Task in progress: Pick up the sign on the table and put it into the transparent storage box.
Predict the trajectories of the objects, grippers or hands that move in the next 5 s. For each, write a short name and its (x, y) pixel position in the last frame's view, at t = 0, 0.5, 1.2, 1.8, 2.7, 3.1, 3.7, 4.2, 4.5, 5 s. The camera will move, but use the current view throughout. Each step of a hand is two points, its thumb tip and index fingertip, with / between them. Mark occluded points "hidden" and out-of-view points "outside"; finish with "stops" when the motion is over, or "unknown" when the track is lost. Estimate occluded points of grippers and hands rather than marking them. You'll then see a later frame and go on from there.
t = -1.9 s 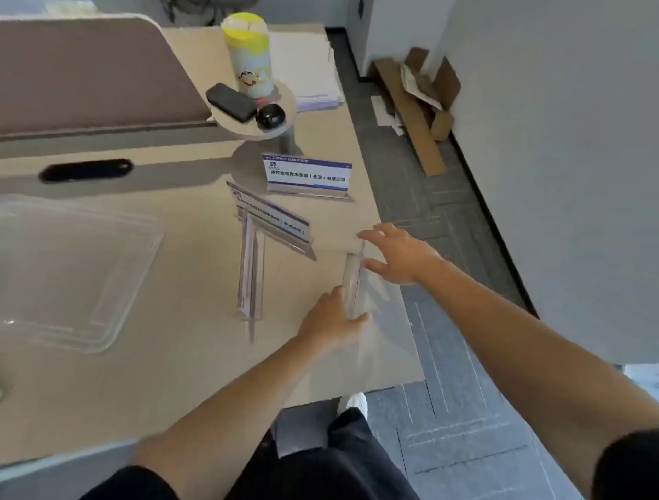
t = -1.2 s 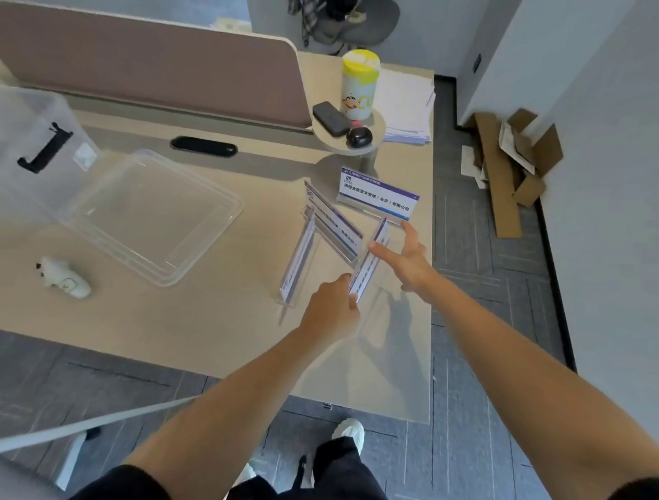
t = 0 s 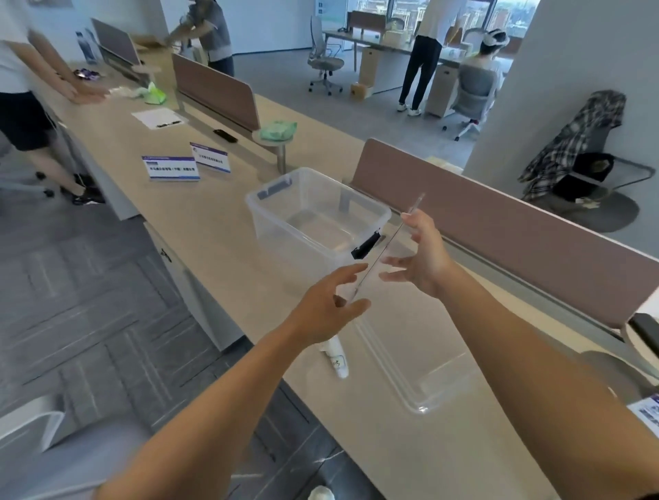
acrylic name sign with white and purple card: (384, 250) (334, 206) (329, 184) (321, 197) (304, 234) (301, 226) (292, 220) (286, 216) stops
left hand: (370, 299)/(370, 264) (294, 231)/(307, 204) (283, 191)/(292, 172) (266, 180)/(273, 173) (277, 189)/(283, 179) (268, 190)/(281, 179) (269, 188)/(279, 177) (269, 188)/(279, 180) (268, 189)/(279, 182) (266, 181)/(277, 177)
right hand: (401, 217)/(404, 215) (335, 177)/(350, 169) (332, 162)/(346, 152) (316, 176)/(335, 166) (300, 212)/(319, 203) (281, 215)/(307, 202) (273, 207)/(303, 195) (268, 204)/(296, 190) (269, 205)/(294, 190) (273, 200)/(296, 191)

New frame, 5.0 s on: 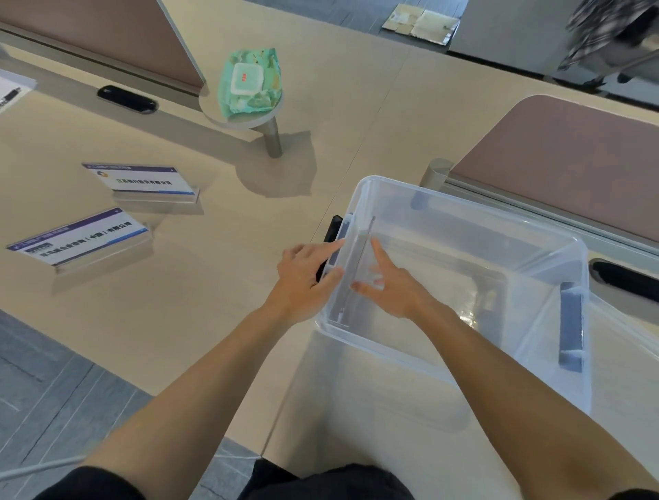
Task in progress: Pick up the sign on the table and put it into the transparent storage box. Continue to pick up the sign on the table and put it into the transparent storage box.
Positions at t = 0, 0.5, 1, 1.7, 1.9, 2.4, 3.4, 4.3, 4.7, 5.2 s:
acrylic name sign with white and purple card: hidden outside outside outside outside outside outside outside outside (619, 335)
left hand: (336, 265)/(345, 240) (401, 283)/(409, 270) (623, 448)/(625, 434) outside outside outside outside outside outside outside
right hand: (349, 282)/(372, 235) (497, 342)/(498, 335) outside outside outside outside outside outside outside outside

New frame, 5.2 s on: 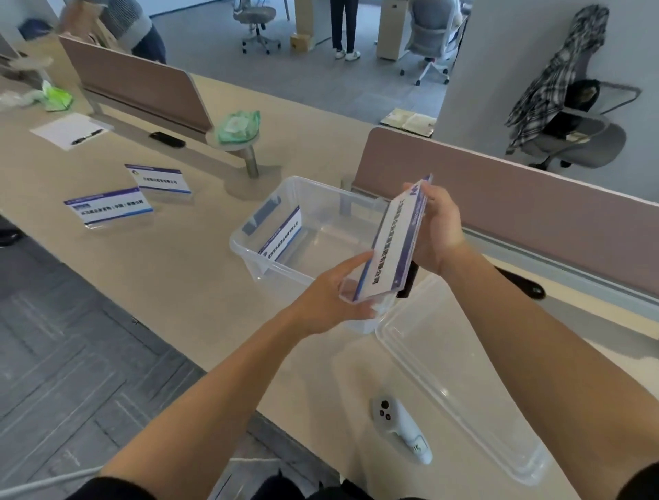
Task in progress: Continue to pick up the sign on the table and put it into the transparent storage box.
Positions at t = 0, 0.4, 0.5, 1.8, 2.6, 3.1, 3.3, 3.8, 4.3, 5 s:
acrylic name sign with white and purple card: (392, 243) (323, 218) (311, 215) (315, 252) (305, 245) (297, 243) stops
left hand: (376, 311)/(373, 254) (303, 279)/(306, 230) (291, 272)/(295, 226) (267, 229)/(275, 202) (265, 221)/(270, 196) (265, 222)/(270, 196) (267, 221)/(271, 196) (266, 222)/(271, 196) (264, 215)/(268, 198) (339, 262)/(351, 267)
right hand: (416, 186)/(400, 195) (328, 181)/(328, 179) (310, 192)/(316, 181) (316, 245)/(323, 231) (294, 241)/(312, 222) (287, 241)/(305, 219) (284, 240)/(304, 218) (284, 240)/(303, 218) (294, 215)/(304, 213) (410, 336)/(420, 338)

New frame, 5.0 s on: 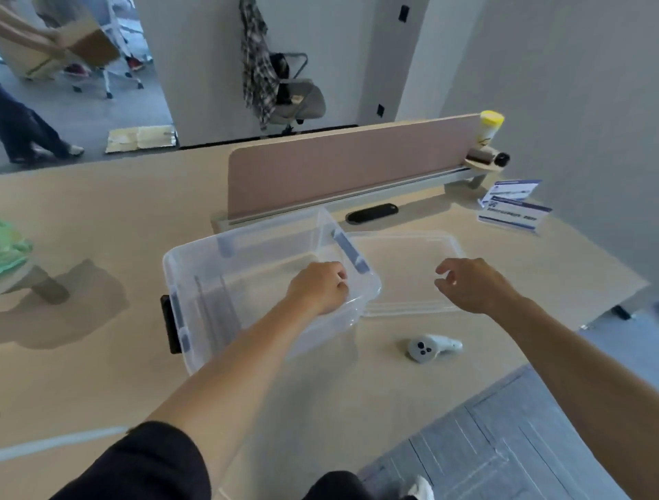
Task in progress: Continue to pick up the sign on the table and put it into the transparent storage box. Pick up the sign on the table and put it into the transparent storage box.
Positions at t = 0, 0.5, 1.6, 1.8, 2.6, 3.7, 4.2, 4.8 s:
acrylic name sign with white and purple card: (513, 214) (513, 214) (513, 214) (513, 214) (503, 204) (490, 213) (424, 232) (331, 263)
left hand: (340, 280)/(344, 277) (522, 270)/(519, 271) (513, 216)/(496, 212) (509, 213)/(488, 202) (506, 189)/(489, 191) (533, 217)/(522, 223) (505, 237)/(455, 227) (376, 287)/(344, 267)
right hand: (438, 279)/(436, 276) (621, 291)/(612, 294) (559, 212)/(561, 218) (548, 213)/(548, 218) (528, 188)/(526, 197) (517, 173)/(513, 181) (441, 179)/(423, 193) (349, 254)/(326, 213)

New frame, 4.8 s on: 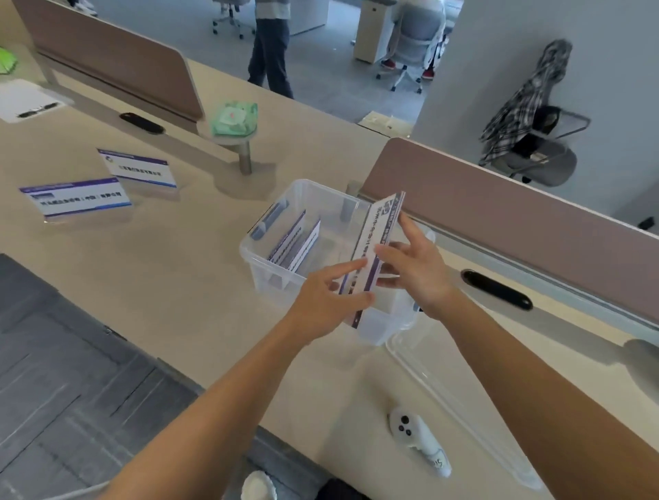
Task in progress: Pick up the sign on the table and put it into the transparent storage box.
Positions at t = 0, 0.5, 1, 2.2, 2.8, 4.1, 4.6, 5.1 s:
acrylic name sign with white and purple card: (373, 256) (364, 239) (344, 266) (320, 256) (319, 256) (319, 254) (319, 254) hidden
left hand: (374, 290)/(368, 256) (345, 240)/(339, 221) (294, 229)/(293, 223) (278, 225)/(284, 210) (279, 224)/(284, 208) (408, 280)/(420, 276) (610, 443)/(615, 439) outside
right hand: (374, 245)/(389, 204) (375, 233)/(389, 207) (350, 255)/(359, 234) (313, 250)/(326, 229) (312, 251)/(324, 229) (486, 366)/(491, 360) outside outside

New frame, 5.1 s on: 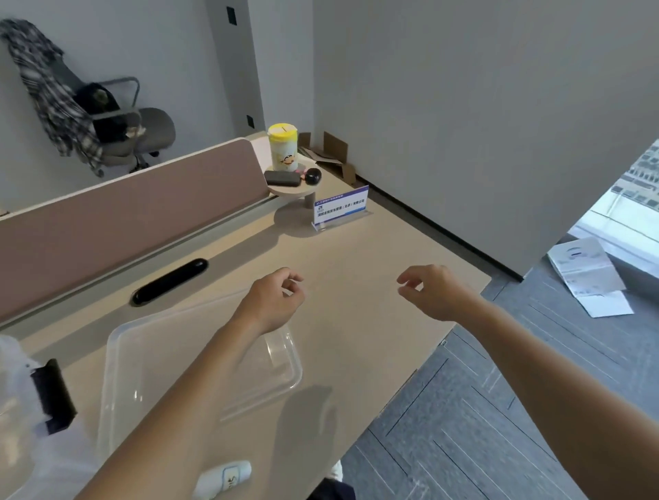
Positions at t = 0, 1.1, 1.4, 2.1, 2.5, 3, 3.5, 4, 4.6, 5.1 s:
acrylic name sign with white and purple card: (341, 207) (341, 207) (342, 207) (341, 225) (342, 236) (337, 237) (353, 216) (359, 192) (305, 251) (192, 374)
left hand: (302, 287)/(304, 280) (341, 200)/(333, 199) (337, 197)/(326, 190) (343, 219)/(338, 222) (378, 232)/(354, 216) (372, 235)/(357, 225) (384, 224)/(371, 211) (399, 219)/(357, 189) (374, 278)/(335, 252) (286, 425)/(221, 417)
right hand: (400, 287)/(400, 282) (386, 180)/(381, 181) (364, 188)/(360, 184) (348, 193)/(341, 186) (334, 205)/(321, 197) (331, 213)/(317, 207) (350, 189)/(335, 172) (361, 151)/(336, 137) (325, 196)/(268, 202) (167, 374)/(108, 337)

